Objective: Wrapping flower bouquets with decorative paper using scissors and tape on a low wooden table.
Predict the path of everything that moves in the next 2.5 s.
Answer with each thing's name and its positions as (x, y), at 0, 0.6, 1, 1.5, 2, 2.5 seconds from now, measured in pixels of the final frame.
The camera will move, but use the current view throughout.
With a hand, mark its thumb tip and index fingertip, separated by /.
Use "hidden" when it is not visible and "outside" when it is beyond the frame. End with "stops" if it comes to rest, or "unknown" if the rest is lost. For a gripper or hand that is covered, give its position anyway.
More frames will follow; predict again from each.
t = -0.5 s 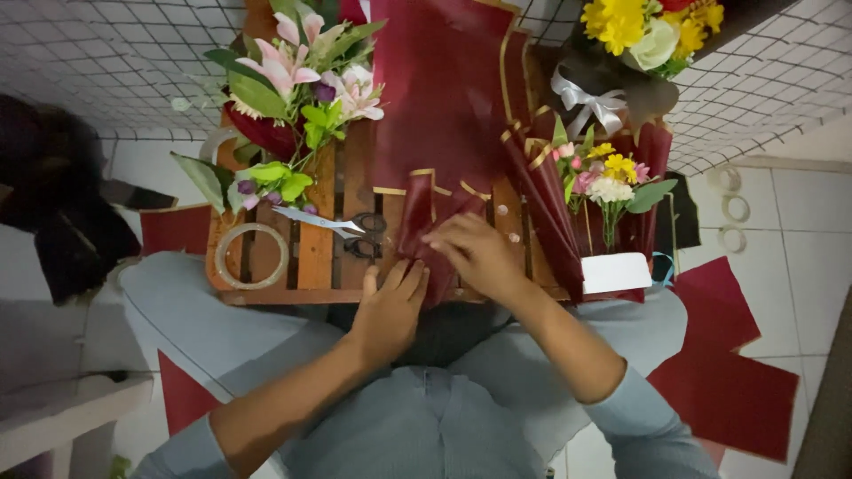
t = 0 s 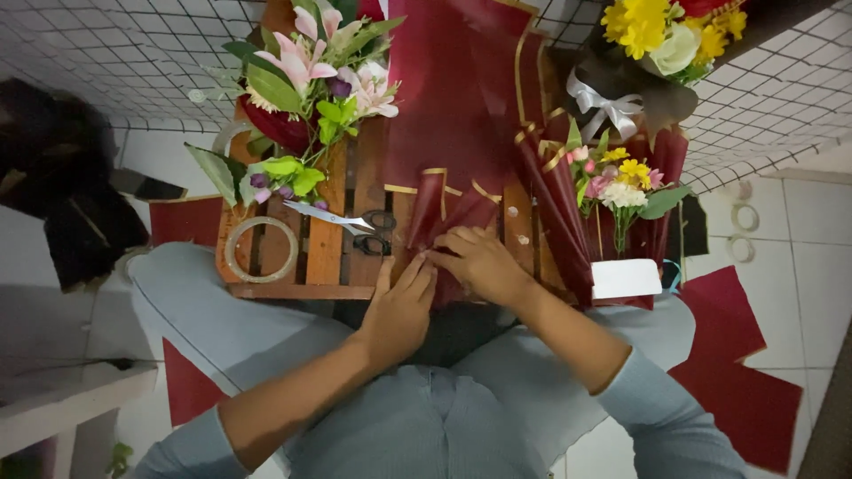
folded maroon wrapping paper with gold edge: (447, 229) (449, 229) (451, 234) (451, 236) (461, 229) (541, 243)
left hand: (426, 298)/(436, 271) (425, 304)/(434, 278) (424, 303)/(434, 277) (420, 304)/(433, 272) (438, 266)/(421, 221) (533, 279)/(512, 246)
right hand: (434, 263)/(425, 256) (439, 262)/(440, 267) (470, 289)/(444, 272) (469, 291)/(443, 278) (449, 270)/(505, 228) (547, 290)/(592, 251)

